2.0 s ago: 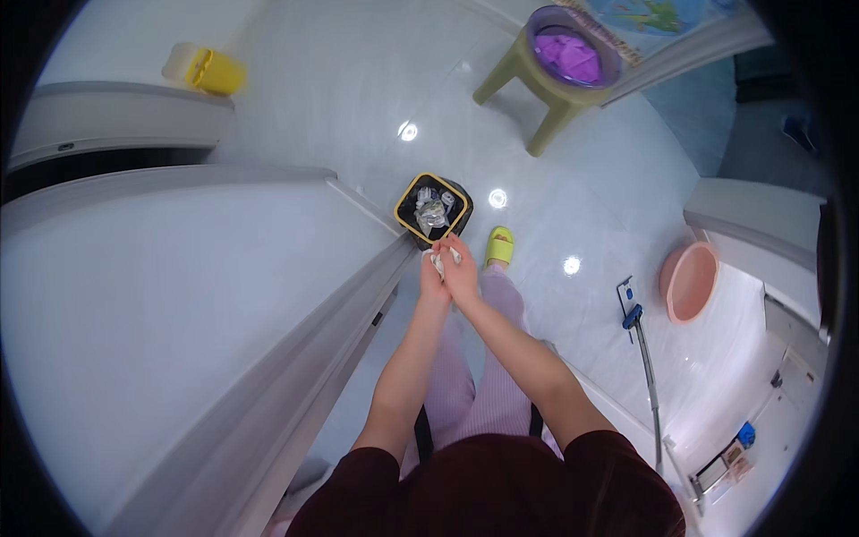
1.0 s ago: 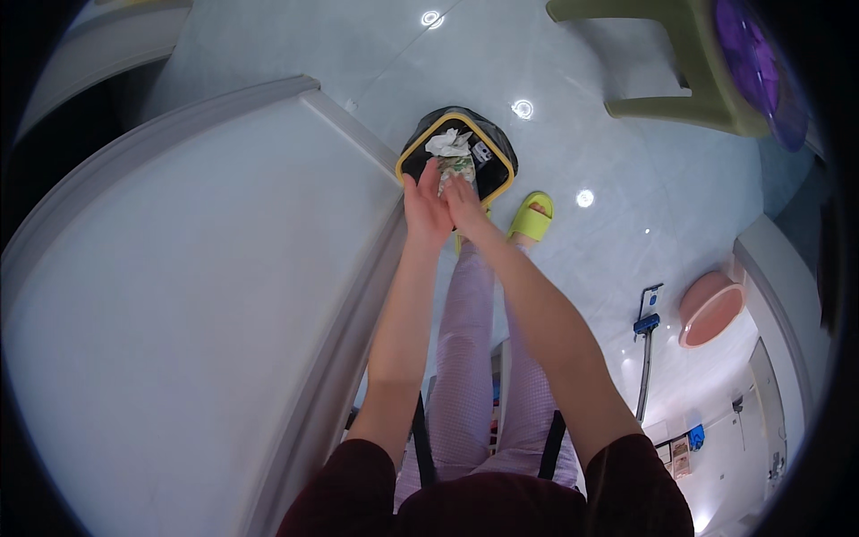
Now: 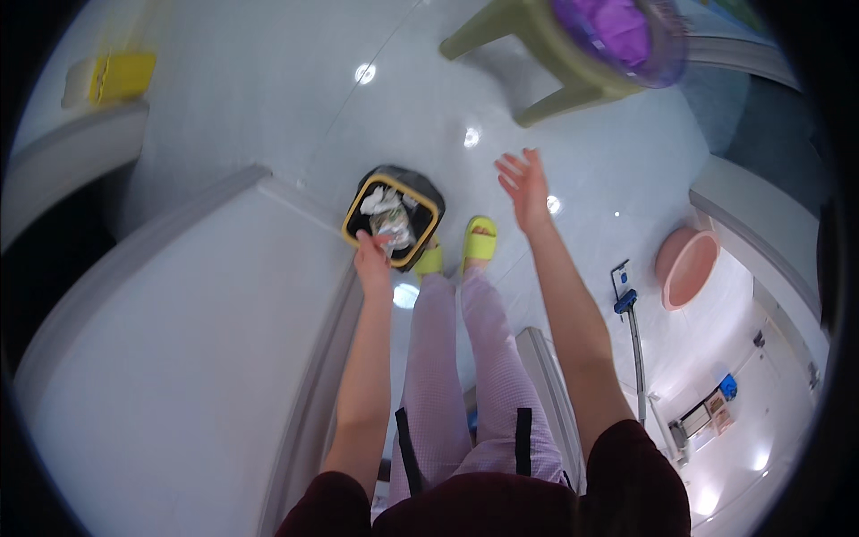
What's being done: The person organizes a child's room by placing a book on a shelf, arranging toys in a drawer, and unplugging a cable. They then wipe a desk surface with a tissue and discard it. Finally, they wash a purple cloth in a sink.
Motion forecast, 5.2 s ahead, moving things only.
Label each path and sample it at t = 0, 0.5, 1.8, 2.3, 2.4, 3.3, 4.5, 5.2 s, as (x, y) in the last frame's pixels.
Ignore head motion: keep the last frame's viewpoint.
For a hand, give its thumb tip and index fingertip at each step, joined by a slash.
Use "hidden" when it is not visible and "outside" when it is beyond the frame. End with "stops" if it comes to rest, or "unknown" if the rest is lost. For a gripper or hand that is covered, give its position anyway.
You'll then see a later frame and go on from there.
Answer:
translucent purple plastic basin: (620, 32) (615, 11) (808, 260) hidden hidden hidden hidden hidden
purple cloth: (612, 27) (604, 13) (811, 264) hidden hidden hidden hidden hidden
left hand: (367, 231)/(387, 234) (410, 257)/(426, 258) unknown
right hand: (532, 153)/(521, 152) (622, 58)/(615, 53) (794, 313)/(791, 293) unknown

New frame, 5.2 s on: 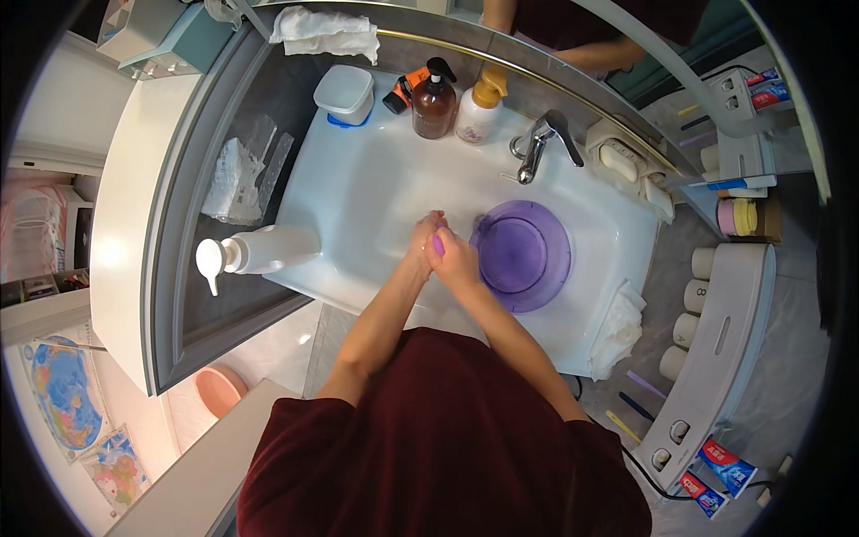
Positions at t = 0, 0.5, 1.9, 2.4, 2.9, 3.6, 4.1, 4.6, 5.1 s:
translucent purple plastic basin: (519, 255) (520, 256) (510, 258) (419, 243) (394, 229) (479, 238) stops
purple cloth: (438, 244) (403, 225) (423, 240) (422, 229) (395, 209) (486, 229) (486, 229) (477, 231) (477, 247)
white rectangular soap bar: (658, 197) (658, 197) (658, 197) (658, 197) (658, 197) (658, 197) (643, 197) (600, 256) (486, 223)
left hand: (439, 208)/(447, 215) (383, 192)/(388, 196) (401, 208)/(405, 201) (374, 266)/(363, 257) (362, 269)/(347, 251) (451, 227)/(436, 198) (459, 239)/(458, 211) (469, 232)/(470, 218) (480, 227)/(479, 236)
right hand: (436, 237)/(443, 234) (543, 261)/(556, 254) (550, 287)/(553, 285) (475, 261)/(473, 263) (477, 247)/(475, 242) (567, 152)/(558, 140) (646, 211)/(647, 188) (613, 222)/(613, 218) (494, 201)/(485, 206)

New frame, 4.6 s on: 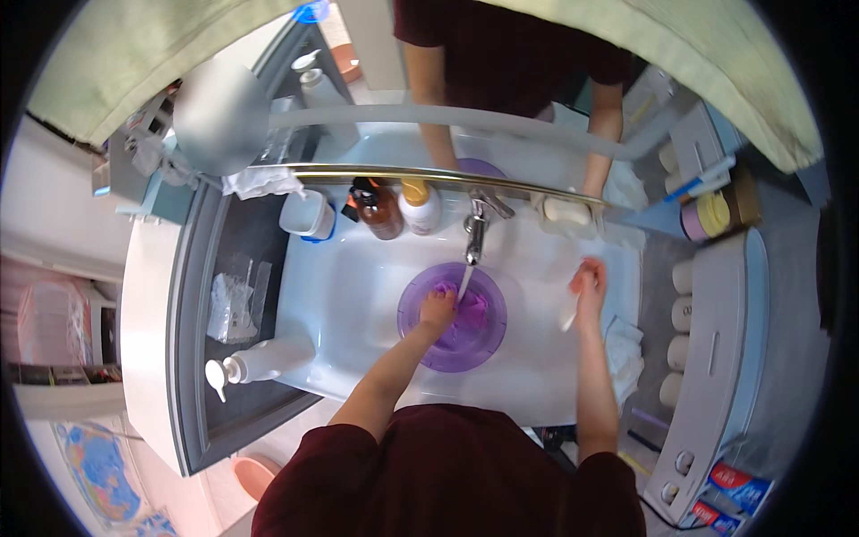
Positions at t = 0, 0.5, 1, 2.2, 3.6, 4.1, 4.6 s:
purple cloth: (462, 307) (456, 325) (449, 333) (467, 325) (451, 320) (438, 339) (466, 307)
white rectangular soap bar: (574, 306) (459, 303) (459, 319) (459, 335) (449, 342) (431, 333) (411, 322)
left hand: (455, 310)/(454, 296) (456, 307)/(459, 314) (462, 296)/(470, 299) (445, 286)/(470, 289) (425, 287)/(459, 296) (423, 294)/(454, 302) (395, 284)/(428, 295)
right hand: (582, 269)/(582, 264) (464, 280)/(459, 285) (500, 295)/(496, 288) (452, 289)/(460, 293) (436, 295)/(446, 299) (430, 311)/(437, 314) (487, 295)/(477, 293)

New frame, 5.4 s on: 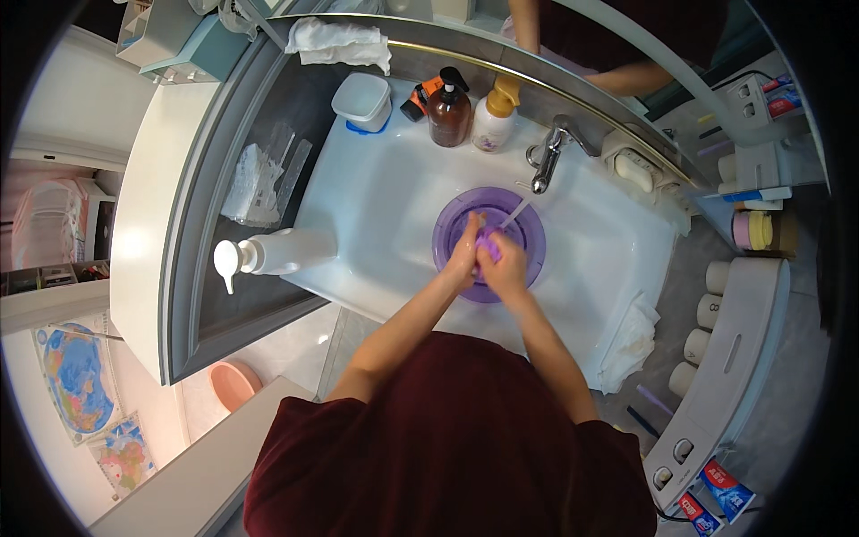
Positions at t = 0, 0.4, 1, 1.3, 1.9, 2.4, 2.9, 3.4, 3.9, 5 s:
purple cloth: (489, 250) (485, 257) (497, 247) (499, 232) (472, 248) (482, 232) (482, 253) (474, 255) (497, 251) (480, 247)
white rectangular soap bar: (476, 264) (472, 273) (455, 232) (477, 256) (463, 246) (449, 236) (465, 230) (463, 224) (463, 249) (668, 209)
left hand: (471, 215)/(494, 227) (472, 213)/(502, 233) (473, 213)/(470, 210) (477, 223)/(498, 229) (449, 209)/(480, 235) (452, 190)/(482, 211) (473, 202)/(498, 224) (458, 202)/(491, 230) (466, 210)/(471, 217) (483, 246)/(478, 234)
right hand: (483, 243)/(490, 243) (482, 235)/(486, 236) (502, 244)/(501, 238) (487, 221)/(493, 228) (452, 254)/(460, 260) (491, 227)/(490, 215) (472, 248)/(477, 257) (471, 240)/(481, 248) (509, 246)/(511, 235) (621, 234)/(614, 227)

